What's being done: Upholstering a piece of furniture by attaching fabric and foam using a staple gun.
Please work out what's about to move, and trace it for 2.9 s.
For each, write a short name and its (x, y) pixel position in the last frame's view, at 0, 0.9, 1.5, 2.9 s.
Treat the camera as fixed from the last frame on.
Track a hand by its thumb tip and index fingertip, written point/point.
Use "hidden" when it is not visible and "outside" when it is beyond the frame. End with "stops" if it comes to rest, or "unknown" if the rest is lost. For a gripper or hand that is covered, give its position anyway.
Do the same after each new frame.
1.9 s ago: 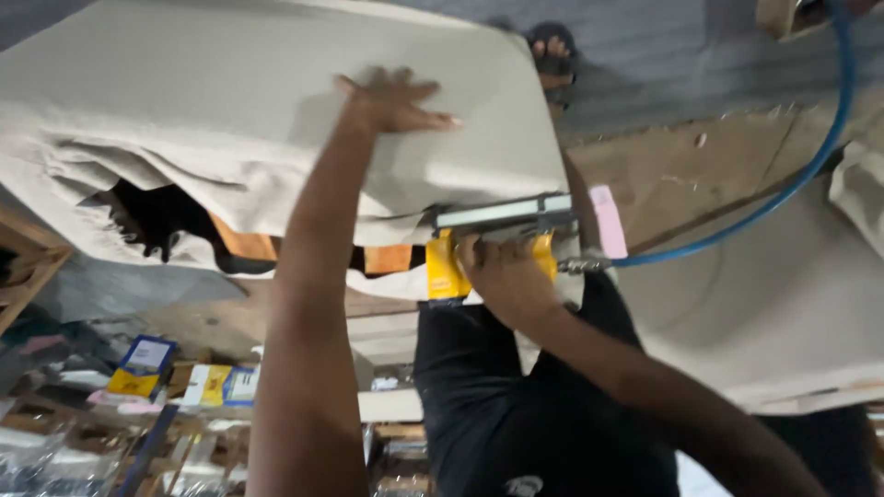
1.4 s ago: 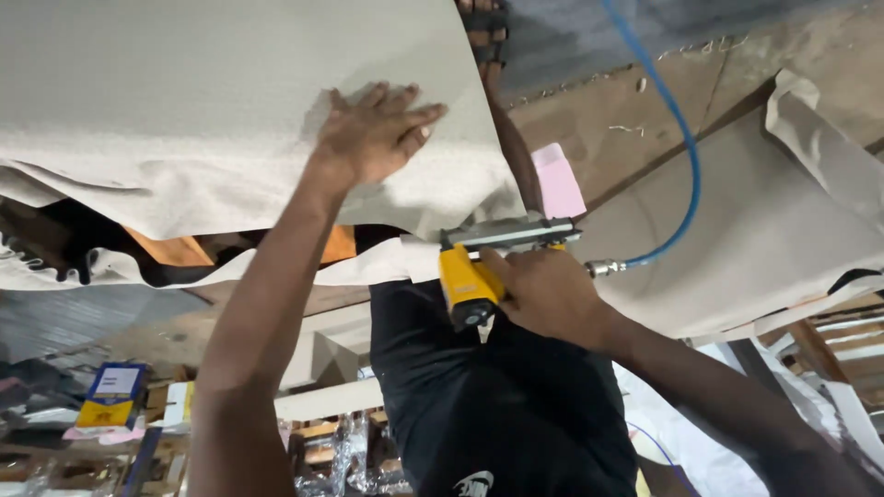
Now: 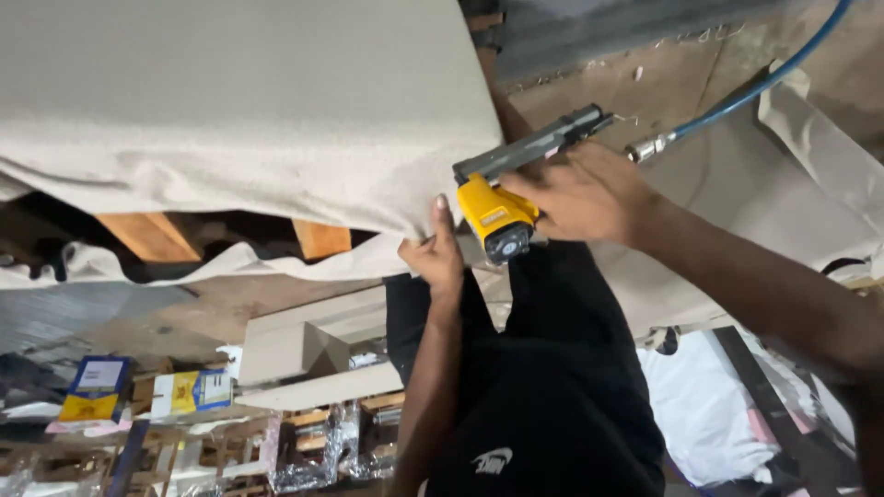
yellow pneumatic staple gun: (514, 191) (491, 195) (447, 180) (425, 211)
beige upholstery fabric cover: (249, 145) (243, 155) (219, 166) (207, 124)
left hand: (442, 203)/(445, 209) (384, 180)/(364, 170) (380, 179)/(366, 167) (401, 181)/(416, 170)
right hand: (543, 234)/(502, 178) (511, 229)/(484, 185) (459, 200)/(442, 166) (424, 234)/(410, 200)

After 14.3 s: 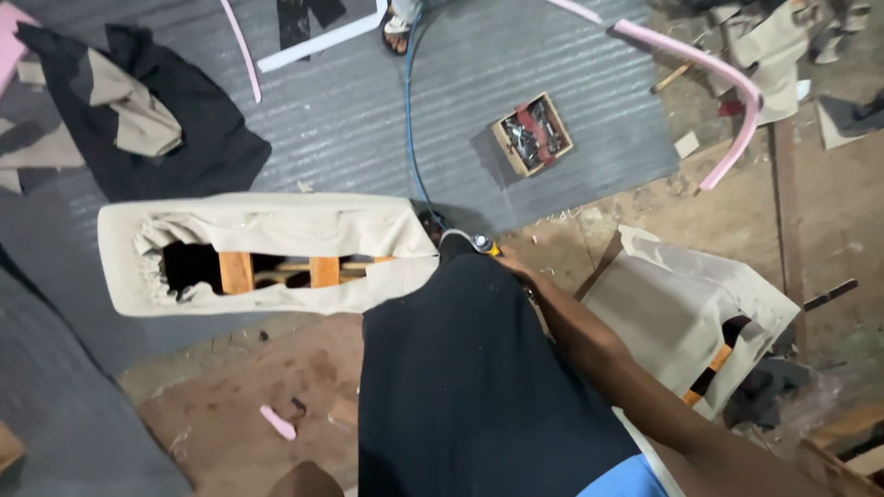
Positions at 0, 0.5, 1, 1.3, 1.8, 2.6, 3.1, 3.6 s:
yellow pneumatic staple gun: (486, 246) (486, 255) (473, 246) (465, 255) (462, 224) (439, 209) (433, 213) (420, 212)
beige upholstery fabric cover: (269, 237) (269, 237) (269, 237) (285, 227) (302, 176) (307, 195) (308, 186) (312, 185)
right hand: (484, 255)/(487, 253) (486, 264)/(495, 258) (472, 258)/(484, 243) (460, 265)/(465, 267) (457, 233)/(462, 230) (434, 222)/(444, 216) (428, 225)/(438, 216) (424, 224)/(423, 205)

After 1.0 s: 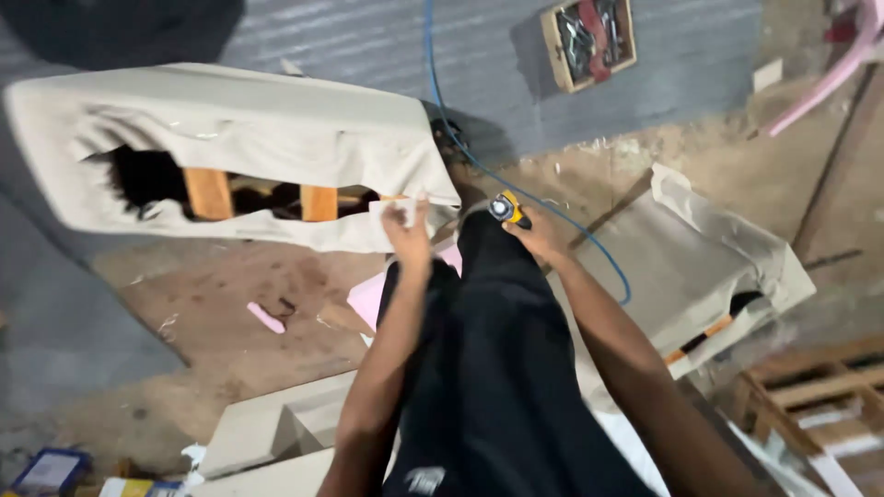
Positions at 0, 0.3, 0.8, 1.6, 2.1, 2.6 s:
yellow pneumatic staple gun: (507, 210) (496, 218) (498, 182) (476, 164) (469, 168) (454, 168)
beige upholstery fabric cover: (242, 145) (286, 152) (312, 108) (316, 124) (319, 116) (324, 117)
left hand: (429, 201)/(394, 196) (456, 178)/(422, 195) (389, 166)/(351, 163) (403, 167)/(399, 174) (421, 146)/(413, 146) (412, 154)/(401, 158)
right hand: (504, 226)/(519, 206) (490, 231)/(494, 231) (492, 193)/(496, 187) (469, 182)/(480, 173) (462, 185)/(474, 171) (458, 185)/(459, 158)

